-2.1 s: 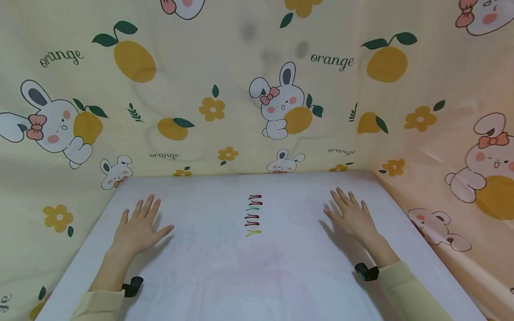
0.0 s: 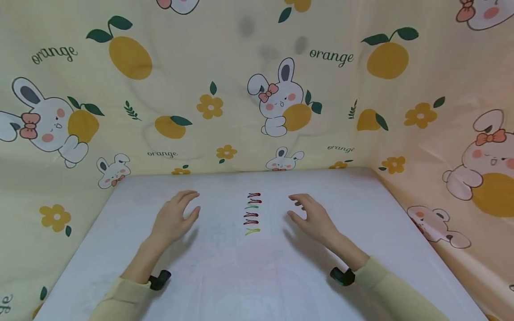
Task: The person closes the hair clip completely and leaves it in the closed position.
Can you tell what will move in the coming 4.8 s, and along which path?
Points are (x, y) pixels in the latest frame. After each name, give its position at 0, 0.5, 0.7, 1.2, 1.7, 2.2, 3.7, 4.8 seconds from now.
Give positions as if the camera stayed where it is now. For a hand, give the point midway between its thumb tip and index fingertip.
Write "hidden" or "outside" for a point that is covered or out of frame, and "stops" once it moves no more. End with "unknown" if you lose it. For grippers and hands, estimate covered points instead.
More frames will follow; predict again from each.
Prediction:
yellow snap hair clip: (253, 231) (253, 231) (253, 231) (253, 231) (253, 231) (251, 230) (260, 206) (256, 192)
left hand: (204, 202) (220, 206) (224, 209) (237, 214) (247, 221) (251, 221) (261, 208) (259, 191)
right hand: (293, 205) (281, 214) (277, 218) (268, 224) (263, 228) (262, 230) (270, 208) (268, 192)

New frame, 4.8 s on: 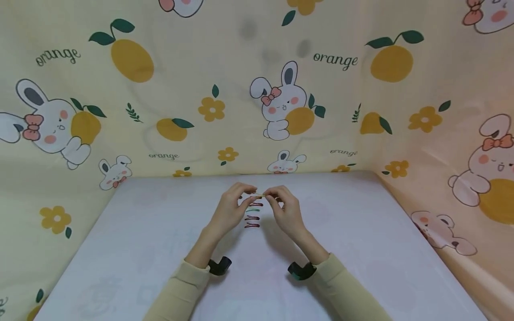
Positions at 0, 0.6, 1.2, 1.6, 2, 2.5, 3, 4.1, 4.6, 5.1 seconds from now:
yellow snap hair clip: (258, 195) (260, 193) (259, 193) (258, 196) (259, 196) (259, 196) (259, 194) (258, 192) (255, 193) (242, 193)
left hand: (261, 194) (261, 195) (259, 194) (259, 195) (259, 196) (259, 195) (260, 194) (258, 192) (255, 193) (241, 193)
right hand: (271, 196) (270, 193) (269, 194) (268, 195) (268, 195) (268, 195) (269, 194) (266, 193) (264, 194) (250, 194)

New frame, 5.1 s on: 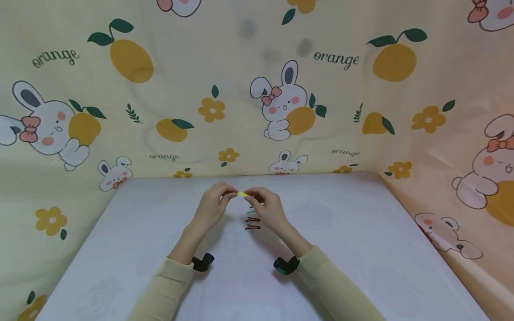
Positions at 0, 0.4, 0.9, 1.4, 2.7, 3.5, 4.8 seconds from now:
yellow snap hair clip: (242, 194) (225, 199) (209, 202) (208, 205) (209, 208) stops
left hand: (241, 194) (226, 199) (210, 201) (208, 204) (208, 208) (209, 205) (244, 212)
right hand: (250, 195) (235, 200) (218, 202) (217, 205) (216, 208) (222, 196) (265, 218)

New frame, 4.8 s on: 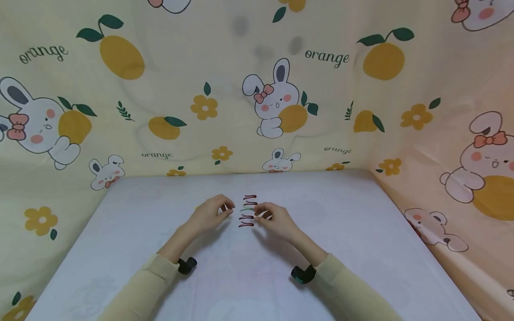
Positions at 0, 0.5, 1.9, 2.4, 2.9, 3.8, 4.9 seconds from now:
red snap hair clip: (247, 225) (247, 225) (244, 219) (244, 207) (242, 199) (239, 198) (239, 203)
left hand: (238, 210) (241, 218) (243, 220) (243, 208) (244, 196) (239, 198) (240, 202)
right hand: (259, 215) (256, 224) (253, 220) (252, 207) (252, 201) (248, 199) (248, 203)

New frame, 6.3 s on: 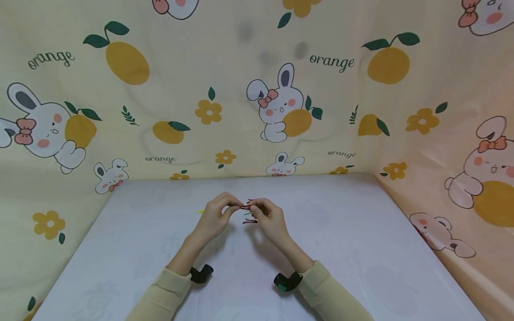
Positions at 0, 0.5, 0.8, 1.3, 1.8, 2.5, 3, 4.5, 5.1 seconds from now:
red snap hair clip: (245, 207) (245, 207) (245, 207) (241, 205) (232, 200) (218, 199) (210, 205) (204, 214) (204, 215)
left hand: (246, 207) (247, 208) (246, 208) (241, 205) (233, 201) (217, 200) (208, 206) (203, 216) (203, 216)
right hand: (254, 206) (254, 205) (253, 206) (248, 206) (239, 201) (224, 200) (217, 206) (214, 216) (214, 216)

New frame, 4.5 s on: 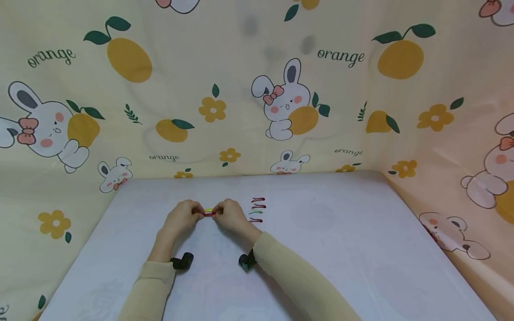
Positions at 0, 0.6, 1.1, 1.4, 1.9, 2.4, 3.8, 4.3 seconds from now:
left hand: (207, 215) (207, 215) (208, 213) (210, 207) (218, 198) (231, 199) (253, 213) (255, 215)
right hand: (219, 215) (218, 215) (218, 213) (219, 207) (230, 199) (248, 200) (264, 219) (264, 214)

